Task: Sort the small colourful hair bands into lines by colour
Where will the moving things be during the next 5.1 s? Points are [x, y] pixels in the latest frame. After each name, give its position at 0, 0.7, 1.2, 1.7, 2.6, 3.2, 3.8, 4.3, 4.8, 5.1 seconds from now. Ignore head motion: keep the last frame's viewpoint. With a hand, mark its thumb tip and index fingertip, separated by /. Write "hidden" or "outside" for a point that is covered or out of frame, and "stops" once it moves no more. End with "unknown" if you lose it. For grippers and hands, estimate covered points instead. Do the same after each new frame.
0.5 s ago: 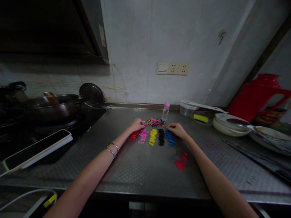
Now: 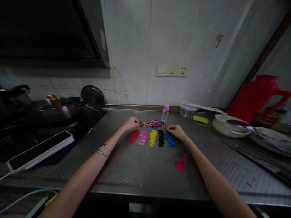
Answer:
small yellow hair band: hidden hidden hidden hidden hidden [150, 122] [150, 124] [153, 127] [153, 129] [153, 136]
small pink hair band: hidden hidden hidden hidden hidden hidden hidden [154, 127] [161, 125] [163, 125]
left hand: [139, 125]/[140, 126] [134, 125]/[136, 126] [134, 125]/[135, 126] [133, 125]/[135, 126] [149, 125]/[150, 125] [149, 122]/[150, 123] [150, 124]/[150, 126] [154, 125]/[153, 127] [153, 129]/[153, 130] [154, 136]/[152, 138]
right hand: [168, 129]/[167, 131] [162, 128]/[159, 126] [159, 127]/[155, 126] [165, 127]/[161, 124] [175, 130]/[172, 129] [176, 130]/[173, 128] [174, 128]/[171, 127] [156, 131]/[154, 127] [162, 127]/[160, 124] [164, 127]/[162, 124]

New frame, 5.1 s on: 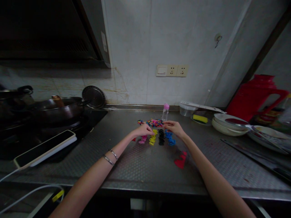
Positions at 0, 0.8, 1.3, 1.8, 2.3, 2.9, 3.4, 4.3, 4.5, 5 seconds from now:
small pink hair band: [163, 124] [145, 131] hidden hidden hidden hidden hidden hidden hidden hidden
small pink hair band: hidden hidden hidden hidden [142, 121] [144, 130] hidden hidden hidden hidden
left hand: [155, 134]/[152, 136] [144, 122]/[142, 126] [139, 123]/[139, 124] [142, 124]/[142, 124] [142, 122]/[142, 122] [144, 130]/[145, 130] [139, 123]/[139, 124] stops
right hand: [164, 126]/[162, 123] [148, 133]/[143, 133] [164, 126]/[162, 125] stops

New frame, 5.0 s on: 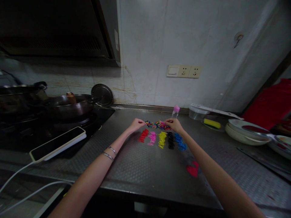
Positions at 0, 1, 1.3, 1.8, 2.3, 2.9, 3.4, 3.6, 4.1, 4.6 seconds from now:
left hand: [146, 124]/[146, 125] [146, 125]/[146, 126] [155, 125]/[156, 126] [167, 132]/[167, 132] [167, 131]/[167, 132] [165, 131]/[166, 131] [162, 128]/[162, 129] [156, 127]/[156, 128] [153, 129]/[153, 130] [144, 123]/[144, 123]
right hand: [164, 122]/[164, 123] [170, 130]/[169, 129] [171, 131]/[168, 130] [173, 129]/[171, 128] [174, 128]/[171, 128] stops

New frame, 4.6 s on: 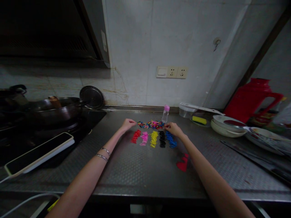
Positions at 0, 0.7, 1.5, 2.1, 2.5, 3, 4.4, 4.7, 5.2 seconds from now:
small pink hair band: hidden hidden [161, 122] [148, 132] hidden hidden hidden hidden hidden
small black hair band: hidden hidden hidden hidden hidden hidden [158, 129] [162, 135] hidden
left hand: [136, 124]/[137, 124] [135, 123]/[136, 123] [135, 124]/[136, 124] [136, 125]/[137, 125] [137, 126]/[138, 126] [142, 128]/[142, 128] [157, 130]/[159, 131] [160, 136]/[163, 138] [138, 122]/[140, 122]
right hand: [166, 128]/[164, 128] [164, 126]/[164, 127] [159, 122]/[159, 124] [148, 132]/[148, 133] [150, 130]/[149, 130] [159, 125]/[158, 125] [162, 125]/[161, 125] [162, 125]/[161, 125] [165, 126]/[164, 126]

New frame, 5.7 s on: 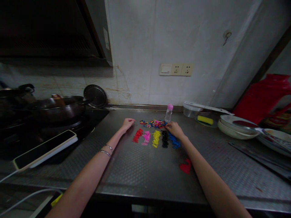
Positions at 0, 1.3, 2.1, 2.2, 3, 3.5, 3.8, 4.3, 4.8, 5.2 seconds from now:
small black hair band: [165, 127] [164, 134] hidden hidden hidden hidden hidden hidden hidden hidden
small blue hair band: hidden hidden hidden hidden [160, 125] [169, 131] hidden hidden hidden hidden
left hand: [134, 122]/[136, 121] [133, 123]/[136, 122] [140, 125]/[141, 125] [141, 126]/[143, 126] [158, 126]/[159, 127] [167, 131]/[169, 131] [145, 119]/[145, 120] [136, 122]/[137, 122] stops
right hand: [167, 127]/[165, 127] [166, 134]/[164, 135] [174, 130]/[174, 132] [174, 131]/[173, 131] [174, 130]/[174, 130] [175, 130]/[175, 130] [176, 130]/[175, 131] [173, 130]/[172, 130] [171, 126]/[168, 124] [170, 126]/[169, 126]

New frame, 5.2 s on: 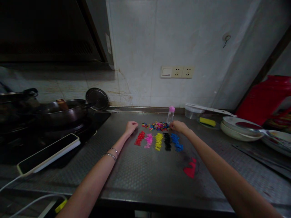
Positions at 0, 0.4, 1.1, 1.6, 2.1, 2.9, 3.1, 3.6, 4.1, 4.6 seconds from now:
small yellow hair band: hidden hidden [165, 126] [162, 133] hidden hidden hidden hidden hidden hidden
small red hair band: hidden hidden hidden hidden hidden [141, 121] [142, 125] [139, 129] hidden hidden
right hand: [172, 128]/[171, 128] [171, 127]/[171, 128] [166, 129]/[166, 130] [163, 132]/[164, 133] [173, 129]/[173, 130] [173, 130]/[173, 131] [174, 130]/[174, 131] [172, 131]/[171, 130] [168, 130]/[166, 129] [170, 129]/[167, 127]

